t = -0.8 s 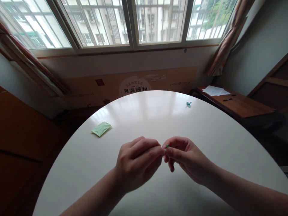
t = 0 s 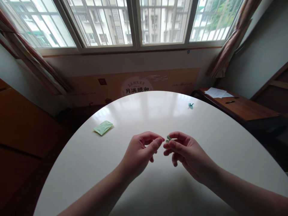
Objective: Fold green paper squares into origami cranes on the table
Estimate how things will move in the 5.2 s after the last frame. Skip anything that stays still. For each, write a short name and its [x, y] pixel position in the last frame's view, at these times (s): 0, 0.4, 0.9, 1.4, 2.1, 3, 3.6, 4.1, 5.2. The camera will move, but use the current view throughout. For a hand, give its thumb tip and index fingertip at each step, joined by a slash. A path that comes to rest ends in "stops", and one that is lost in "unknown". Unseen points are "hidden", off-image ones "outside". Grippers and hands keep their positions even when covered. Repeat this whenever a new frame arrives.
small green origami crane: [168, 140] [166, 149] [165, 152] [165, 147] [166, 140] [166, 145] [166, 143] [161, 137] [190, 116]
left hand: [164, 140]/[165, 144] [164, 145]/[164, 149] [160, 149]/[163, 152] [162, 148]/[166, 146] [168, 146]/[166, 146] [167, 144]/[161, 153] [165, 141]/[160, 150] [161, 139]/[158, 148] [149, 130]/[149, 128]
right hand: [167, 142]/[167, 139] [170, 140]/[165, 148] [165, 149]/[164, 149] [167, 147]/[168, 147] [169, 143]/[171, 145] [166, 139]/[171, 151] [168, 136]/[173, 148] [168, 131]/[167, 140] [189, 116]/[190, 117]

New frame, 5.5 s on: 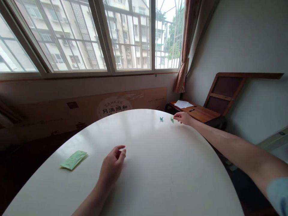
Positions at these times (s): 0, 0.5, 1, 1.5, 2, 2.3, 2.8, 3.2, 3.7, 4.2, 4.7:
green paper square: [74, 160] [74, 160] [74, 160] [74, 160] [74, 160] [77, 159] [83, 158] hidden hidden hidden [102, 142]
left hand: [125, 150]/[125, 149] [125, 148]/[124, 148] [125, 149]/[124, 148] [125, 151]/[127, 151] [109, 156]/[110, 154] [85, 161]/[80, 158] [81, 163]/[76, 161] [81, 163]/[75, 160] [79, 164]/[73, 161] [76, 160]/[70, 158] [90, 144]/[88, 148]

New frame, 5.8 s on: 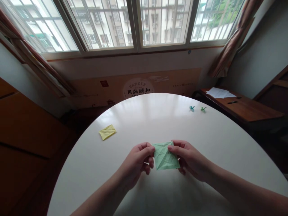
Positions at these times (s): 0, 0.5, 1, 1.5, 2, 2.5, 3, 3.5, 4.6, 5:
green paper square: [166, 156] [166, 149] [166, 151] [162, 152] [162, 152] [165, 151] [160, 157] [160, 160] [163, 156] [164, 157]
left hand: [158, 147]/[152, 155] [160, 153]/[158, 157] [154, 143]/[156, 148] [156, 148]/[152, 154] [156, 148]/[153, 152] [157, 151]/[154, 142] [158, 150]/[156, 151] [160, 156]/[157, 141] [162, 153]/[160, 147] [159, 155]/[160, 149]
right hand: [166, 147]/[166, 154] [169, 152]/[172, 153] [176, 154]/[174, 159] [174, 141]/[170, 139] [165, 151]/[168, 152] [168, 145]/[170, 146] [163, 154]/[167, 156] [164, 154]/[166, 157] [173, 155]/[166, 154] [168, 158]/[163, 148]

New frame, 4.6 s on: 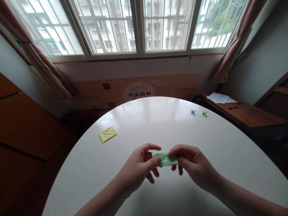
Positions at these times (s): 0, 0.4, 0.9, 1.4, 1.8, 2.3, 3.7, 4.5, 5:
green paper square: [165, 159] [166, 159] [166, 167] [172, 165] [172, 169] [173, 170] [176, 170] [175, 173] [176, 177]
left hand: [164, 156]/[161, 150] [161, 158]/[162, 152] [166, 160]/[165, 162] [171, 163]/[169, 168] [171, 162]/[167, 165] [170, 161]/[168, 168] [167, 160]/[167, 165] [167, 164]/[167, 167] [164, 166]/[167, 169]
right hand: [175, 159]/[168, 157] [170, 161]/[165, 151] [166, 162]/[165, 164] [167, 157]/[169, 162] [167, 161]/[168, 166] [167, 161]/[168, 166] [168, 161]/[169, 169] [166, 169]/[169, 175] [164, 171]/[169, 180]

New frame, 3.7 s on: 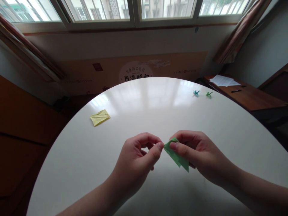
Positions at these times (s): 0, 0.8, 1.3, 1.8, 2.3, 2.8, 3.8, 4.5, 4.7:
green paper square: [177, 155] [175, 159] [176, 163] [175, 158] [178, 154] [175, 158] stops
left hand: [166, 144]/[165, 150] [165, 148]/[165, 152] [162, 151]/[165, 154] [160, 144]/[161, 147] [170, 152]/[169, 153] [169, 153]/[166, 156] [174, 156]/[174, 153] [174, 156]/[174, 155] [173, 155]/[171, 157]
right hand: [167, 146]/[168, 154] [164, 155]/[167, 161] [161, 157]/[167, 166] [164, 151]/[169, 160] [167, 148]/[172, 155] [164, 153]/[168, 157] [167, 151]/[175, 157] [169, 147]/[175, 158] [168, 149]/[174, 159]

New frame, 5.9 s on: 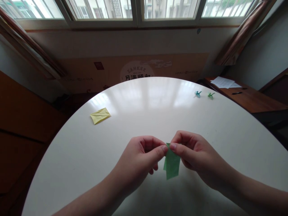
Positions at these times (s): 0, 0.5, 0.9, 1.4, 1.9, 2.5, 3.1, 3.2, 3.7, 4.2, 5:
green paper square: [172, 161] [171, 161] [170, 161] [166, 157] [166, 155] [166, 152] [169, 161] [165, 155] [151, 136] [171, 142] [167, 166]
left hand: [171, 148]/[169, 154] [171, 149]/[168, 153] [170, 150]/[166, 153] [165, 145]/[162, 149] [165, 143]/[161, 149] [163, 141]/[160, 146] [168, 144]/[163, 151] [163, 138]/[159, 147] [147, 123]/[142, 131] [162, 136]/[163, 146] [172, 149]/[171, 156]
right hand: [167, 148]/[175, 155] [167, 147]/[172, 156] [166, 148]/[170, 156] [165, 147]/[171, 154] [167, 142]/[170, 152] [166, 144]/[171, 150] [163, 153]/[168, 158] [163, 151]/[168, 158] [168, 140]/[167, 139] [173, 142]/[174, 144] [168, 153]/[173, 160]

